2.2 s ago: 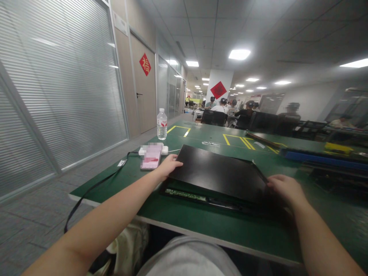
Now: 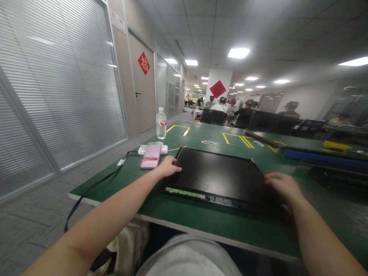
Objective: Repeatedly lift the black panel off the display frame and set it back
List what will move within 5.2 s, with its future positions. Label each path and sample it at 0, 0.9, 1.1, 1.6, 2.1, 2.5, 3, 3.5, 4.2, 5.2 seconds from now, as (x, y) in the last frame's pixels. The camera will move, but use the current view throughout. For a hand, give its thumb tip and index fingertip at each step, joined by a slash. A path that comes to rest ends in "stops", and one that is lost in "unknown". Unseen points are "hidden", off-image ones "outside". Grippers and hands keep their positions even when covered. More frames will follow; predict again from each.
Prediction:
left hand: (181, 170)/(179, 165) (180, 170)/(180, 167) (180, 170)/(179, 168) (177, 166)/(179, 167) (174, 167)/(180, 168) stops

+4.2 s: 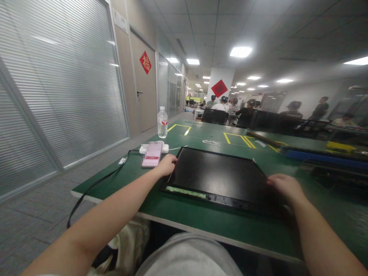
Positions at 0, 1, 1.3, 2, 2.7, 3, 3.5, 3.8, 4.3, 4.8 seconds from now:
left hand: (173, 165)/(181, 167) (175, 165)/(182, 165) (178, 159)/(182, 158) (180, 165)/(181, 164) (183, 164)/(182, 159) (184, 166)/(183, 162) (184, 162)/(180, 157) (185, 157)/(180, 153) (181, 160)/(180, 155) (185, 159)/(182, 154)

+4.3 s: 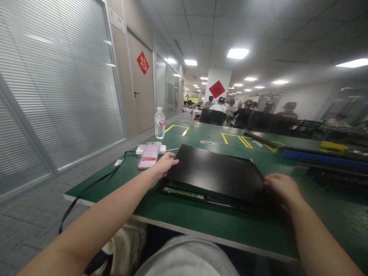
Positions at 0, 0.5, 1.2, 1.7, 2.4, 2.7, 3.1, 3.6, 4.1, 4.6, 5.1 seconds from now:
left hand: (179, 161)/(177, 156) (182, 160)/(179, 155) (182, 160)/(180, 157) (183, 160)/(181, 157) (179, 166)/(178, 167) (179, 168)/(177, 168) (179, 167)/(178, 166) (181, 168)/(178, 165) (182, 171)/(178, 164) (184, 183)/(187, 167) (179, 191)/(190, 172)
right hand: (268, 181)/(265, 180) (268, 181)/(265, 180) (268, 181)/(265, 179) (269, 180)/(265, 179) (268, 180)/(265, 179) (268, 181)/(265, 179) (268, 181)/(265, 180) (267, 181)/(264, 180) (268, 180)/(264, 180) (268, 180)/(264, 180) (262, 180)/(254, 176)

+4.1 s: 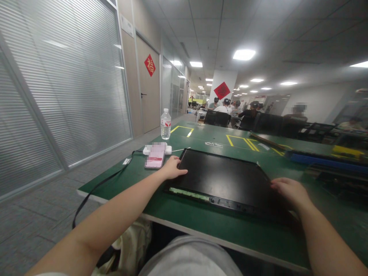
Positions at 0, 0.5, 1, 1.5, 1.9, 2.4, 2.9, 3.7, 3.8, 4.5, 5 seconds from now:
left hand: (187, 172)/(183, 165) (189, 184)/(192, 168) (184, 191)/(195, 173) (186, 170)/(187, 164) (177, 166)/(185, 162) (184, 163)/(186, 152) (184, 160)/(184, 153) (186, 160)/(186, 155) stops
right hand: (275, 184)/(271, 184) (275, 185)/(271, 184) (269, 184)/(260, 180) (273, 182)/(266, 180) (274, 188)/(271, 186) (274, 188)/(272, 185) (273, 188)/(271, 185) (274, 187)/(270, 184) (274, 187)/(269, 184) stops

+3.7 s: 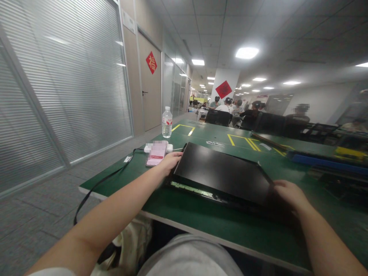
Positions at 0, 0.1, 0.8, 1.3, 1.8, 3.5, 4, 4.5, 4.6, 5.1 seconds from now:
black flat panel: (225, 172) (225, 172) (224, 172) (224, 171) (224, 171) (233, 158) (244, 164) (269, 161) (276, 163) (284, 169)
left hand: (187, 159)/(187, 154) (187, 159)/(186, 154) (188, 161)/(186, 155) (189, 160)/(188, 154) (190, 160)/(188, 153) (186, 153)/(187, 144) (189, 158)/(188, 150) (187, 169)/(189, 163) stops

